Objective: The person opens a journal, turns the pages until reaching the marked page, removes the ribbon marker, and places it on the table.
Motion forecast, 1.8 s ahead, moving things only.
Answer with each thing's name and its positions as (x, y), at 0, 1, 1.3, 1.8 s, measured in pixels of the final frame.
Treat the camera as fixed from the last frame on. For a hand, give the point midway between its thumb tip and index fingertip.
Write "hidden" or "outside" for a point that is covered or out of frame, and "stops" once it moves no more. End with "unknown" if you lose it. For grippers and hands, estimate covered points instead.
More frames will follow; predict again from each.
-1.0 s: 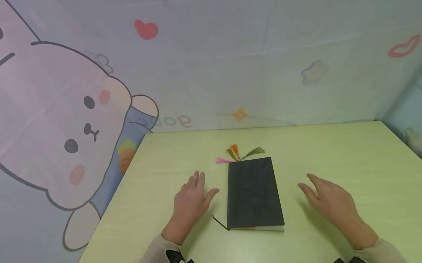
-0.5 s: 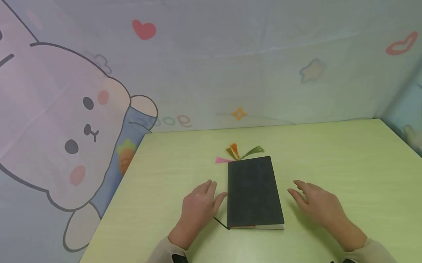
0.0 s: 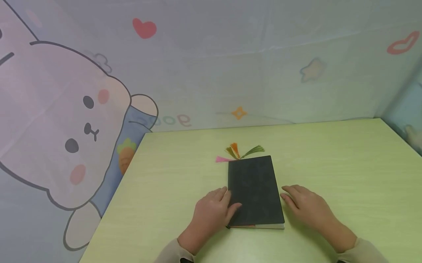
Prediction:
left hand: (231, 195) (249, 208) (248, 206) (240, 200)
right hand: (276, 189) (271, 188) (271, 186) (267, 193)

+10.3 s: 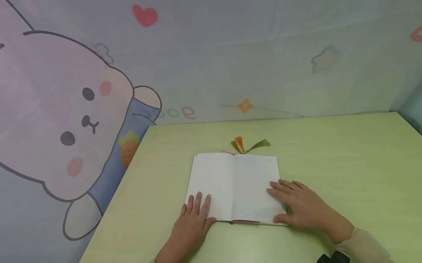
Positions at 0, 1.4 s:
right hand: (265, 199) (258, 187)

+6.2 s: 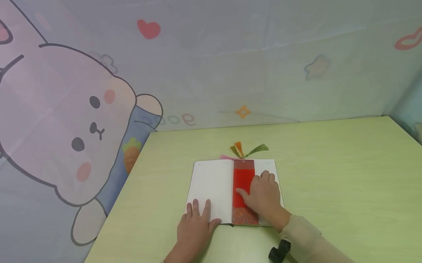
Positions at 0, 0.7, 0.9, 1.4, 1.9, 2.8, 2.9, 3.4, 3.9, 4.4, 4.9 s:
red bookmark with pink tassel: (245, 191) (246, 190) (245, 191) (250, 193) (259, 188) (286, 182) (289, 181) (298, 183) (304, 187) (302, 189) (301, 180)
right hand: (245, 187) (245, 181) (246, 178) (249, 178) (258, 173) (283, 169) (285, 169) (294, 171) (300, 175) (301, 178) (287, 179)

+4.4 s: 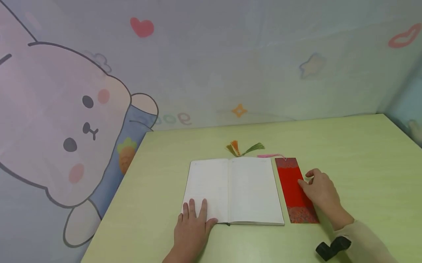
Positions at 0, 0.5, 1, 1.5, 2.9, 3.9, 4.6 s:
black hardcover journal: (230, 191) (230, 191) (230, 191) (230, 190) (230, 189) (231, 183) (234, 179)
red bookmark with pink tassel: (295, 190) (297, 176) stops
left hand: (208, 205) (208, 205) (209, 205) (208, 205) (210, 202) (227, 195) (222, 186)
right hand: (296, 178) (282, 179) (268, 197) (265, 203) (257, 190) (255, 183) (265, 180)

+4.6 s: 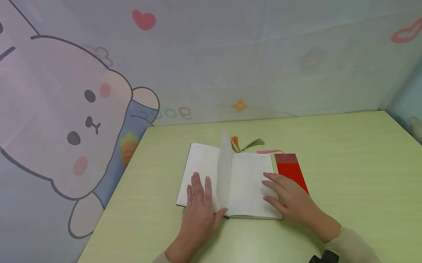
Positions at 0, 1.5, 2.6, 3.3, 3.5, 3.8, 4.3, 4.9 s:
left hand: (215, 190) (211, 196) (218, 199) (225, 196) (227, 195) (228, 194) (221, 189) (219, 191)
right hand: (258, 187) (267, 206) (261, 195) (255, 196) (257, 196) (257, 196) (259, 195) (260, 193)

